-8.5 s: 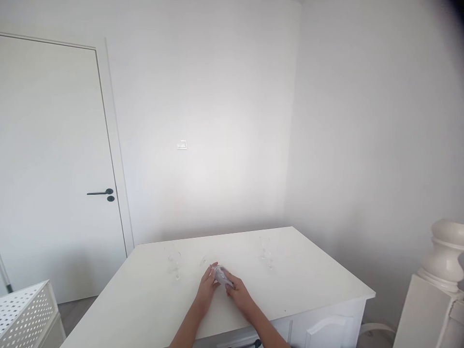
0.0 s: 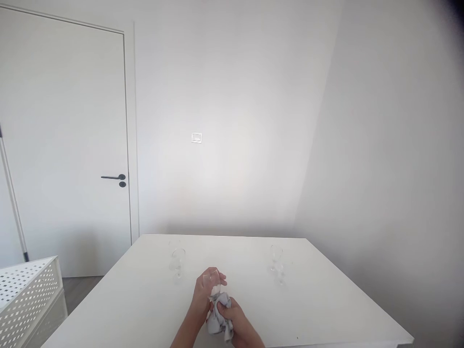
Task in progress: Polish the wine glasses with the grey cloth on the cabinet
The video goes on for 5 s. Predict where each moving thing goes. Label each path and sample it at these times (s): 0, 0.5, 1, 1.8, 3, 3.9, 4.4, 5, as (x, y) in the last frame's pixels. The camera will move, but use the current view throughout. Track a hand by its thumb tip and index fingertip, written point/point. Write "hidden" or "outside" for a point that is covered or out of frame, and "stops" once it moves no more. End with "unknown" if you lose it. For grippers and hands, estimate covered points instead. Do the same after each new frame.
grey cloth: (220, 313) (220, 312) (224, 305) (232, 293) (241, 307) (243, 306) (258, 274) hidden
clear wine glass: (212, 285) (214, 280) (215, 276) (204, 279) (208, 275) (243, 278) (262, 256) (264, 257)
left hand: (217, 272)/(219, 273) (220, 268)/(222, 271) (221, 265)/(221, 266) (209, 264)/(208, 264) (210, 266)/(213, 266) (254, 285)/(244, 264) (191, 278)/(191, 286) (178, 275)/(178, 284)

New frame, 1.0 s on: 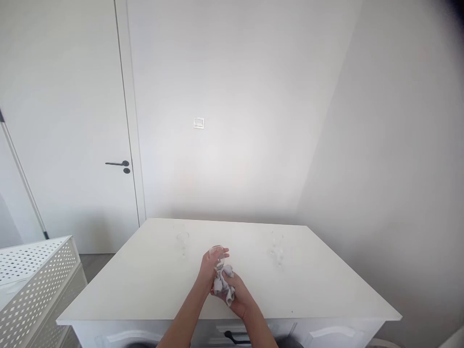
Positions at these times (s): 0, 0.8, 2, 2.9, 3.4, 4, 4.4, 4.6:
grey cloth: (225, 283) (232, 273) (241, 285) (243, 284) (258, 257) hidden hidden hidden
clear wine glass: (217, 258) (206, 260) (209, 257) (243, 260) (262, 241) stops
left hand: (222, 248)/(223, 249) (211, 247)/(210, 247) (212, 249)/(215, 249) (253, 267)/(244, 247) (194, 258)/(194, 266) (182, 256)/(182, 264) (183, 255)/(181, 253) (185, 254)/(182, 248)

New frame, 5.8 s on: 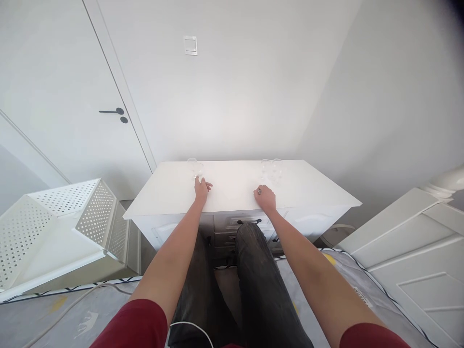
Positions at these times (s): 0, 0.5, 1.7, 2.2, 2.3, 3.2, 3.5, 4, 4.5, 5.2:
grey cloth: hidden hidden (264, 197) (226, 178) (224, 175) (226, 167) (223, 169) stops
clear wine glass: (199, 170) (199, 170) (199, 170) (209, 166) (210, 166) (222, 159) stops
left hand: (203, 179)/(198, 176) (203, 178)/(199, 176) (211, 177)/(205, 176) (211, 177)/(208, 176) (210, 175)/(208, 176) (219, 160)/(220, 161) (221, 161)/(222, 161) stops
right hand: (258, 191)/(258, 195) (259, 192)/(258, 195) (262, 196)/(263, 199) (223, 168)/(223, 176) (222, 164)/(222, 172) (226, 168)/(224, 166) (221, 173)/(221, 174) stops

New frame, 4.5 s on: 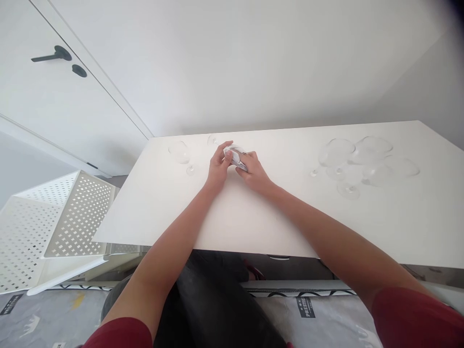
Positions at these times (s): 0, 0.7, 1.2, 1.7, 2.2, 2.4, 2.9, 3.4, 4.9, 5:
grey cloth: (236, 159) (231, 162) (237, 157) (240, 159) (251, 149) (237, 162) (261, 150) (269, 132) (239, 160) (241, 157)
clear wine glass: (228, 153) (223, 155) (229, 152) (229, 155) (242, 142) (226, 157) (250, 150) (240, 152) (234, 150) (235, 150)
left hand: (232, 151)/(233, 143) (233, 152)/(228, 150) (235, 154)/(226, 141) (233, 153)/(227, 143) (210, 142)/(222, 144) (226, 147)/(224, 148) (235, 159)/(241, 145) (242, 161)/(248, 162) (223, 146)/(229, 174) (225, 147)/(231, 174)
right hand: (238, 168)/(229, 157) (233, 174)/(227, 166) (239, 169)/(231, 155) (244, 171)/(239, 164) (252, 161)/(242, 149) (239, 174)/(233, 170) (264, 160)/(261, 148) (262, 147)/(261, 130) (245, 152)/(237, 168) (249, 148)/(238, 161)

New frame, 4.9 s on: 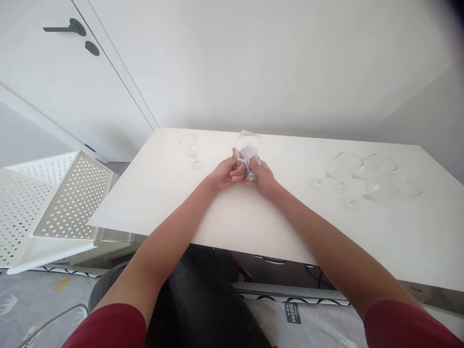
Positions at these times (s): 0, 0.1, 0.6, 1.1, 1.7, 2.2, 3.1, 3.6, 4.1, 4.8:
grey cloth: (249, 159) (251, 157) (258, 142) (269, 153) (263, 150) (257, 149) (240, 168) (243, 164) (246, 163) (256, 161)
clear wine glass: (248, 148) (249, 148) (252, 152) (262, 156) (259, 158) (252, 151) (231, 150) (229, 150) (218, 147) (230, 151)
left hand: (234, 144)/(237, 172) (236, 144)/(238, 172) (250, 151)/(247, 170) (255, 162)/(248, 180) (258, 162)/(249, 179) (246, 147)/(248, 168) (237, 141)/(240, 143) (242, 144)/(237, 148) (220, 138)/(222, 138) (243, 155)/(234, 143)
right hand: (257, 152)/(245, 168) (262, 148)/(247, 161) (247, 160)/(250, 149) (278, 141)/(268, 151) (256, 154)/(257, 151) (268, 144)/(252, 162) (237, 167)/(240, 170) (238, 170)/(247, 170) (248, 151)/(246, 157) (251, 153)/(255, 161)

